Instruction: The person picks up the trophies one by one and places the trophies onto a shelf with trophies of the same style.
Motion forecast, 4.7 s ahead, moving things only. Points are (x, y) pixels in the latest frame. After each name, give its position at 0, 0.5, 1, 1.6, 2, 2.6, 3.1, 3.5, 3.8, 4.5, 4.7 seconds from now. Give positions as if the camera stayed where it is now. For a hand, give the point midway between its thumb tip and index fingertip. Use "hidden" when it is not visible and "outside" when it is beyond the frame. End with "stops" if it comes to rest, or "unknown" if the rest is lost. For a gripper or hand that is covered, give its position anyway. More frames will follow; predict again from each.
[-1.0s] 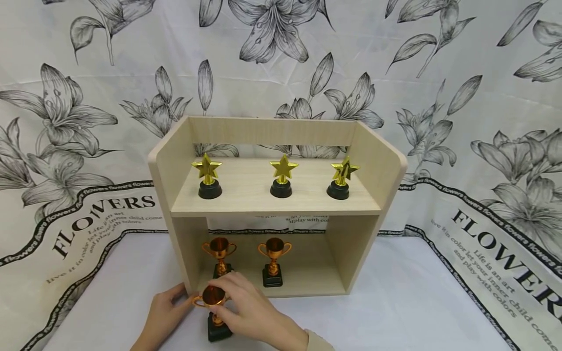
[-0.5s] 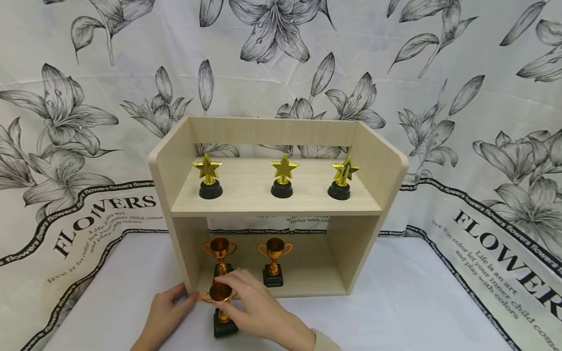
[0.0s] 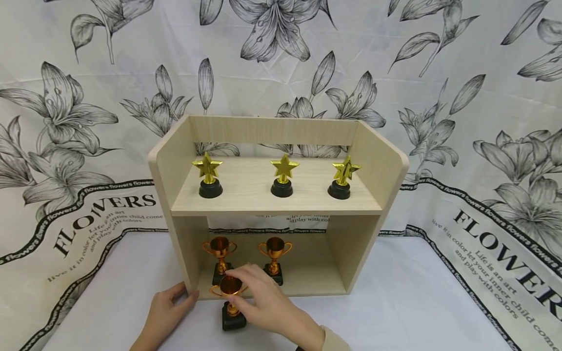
bronze cup trophy with black base: (232, 302) (239, 300) (245, 300) (250, 296) (254, 293) (264, 286) (272, 280) (281, 276) (288, 273) (300, 268) (302, 266)
right hand: (235, 283) (242, 282) (248, 281) (254, 277) (258, 275) (268, 267) (277, 261) (286, 258) (294, 255) (306, 251) (309, 250)

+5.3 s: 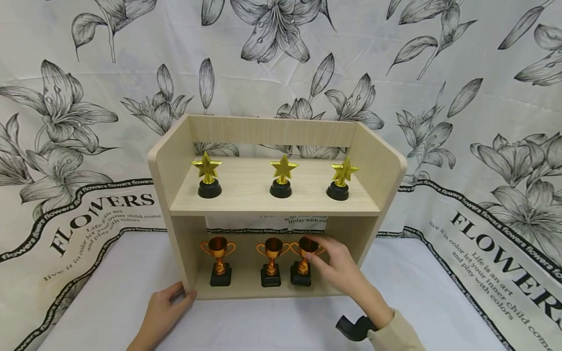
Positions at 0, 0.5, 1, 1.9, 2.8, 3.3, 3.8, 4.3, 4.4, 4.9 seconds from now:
bronze cup trophy with black base: (305, 261) (310, 258) (311, 259) (319, 258) (319, 260) (322, 259) stops
right hand: (313, 245) (319, 242) (320, 242) (328, 242) (325, 243) (327, 241) (329, 241) (329, 241) (330, 241) (334, 246)

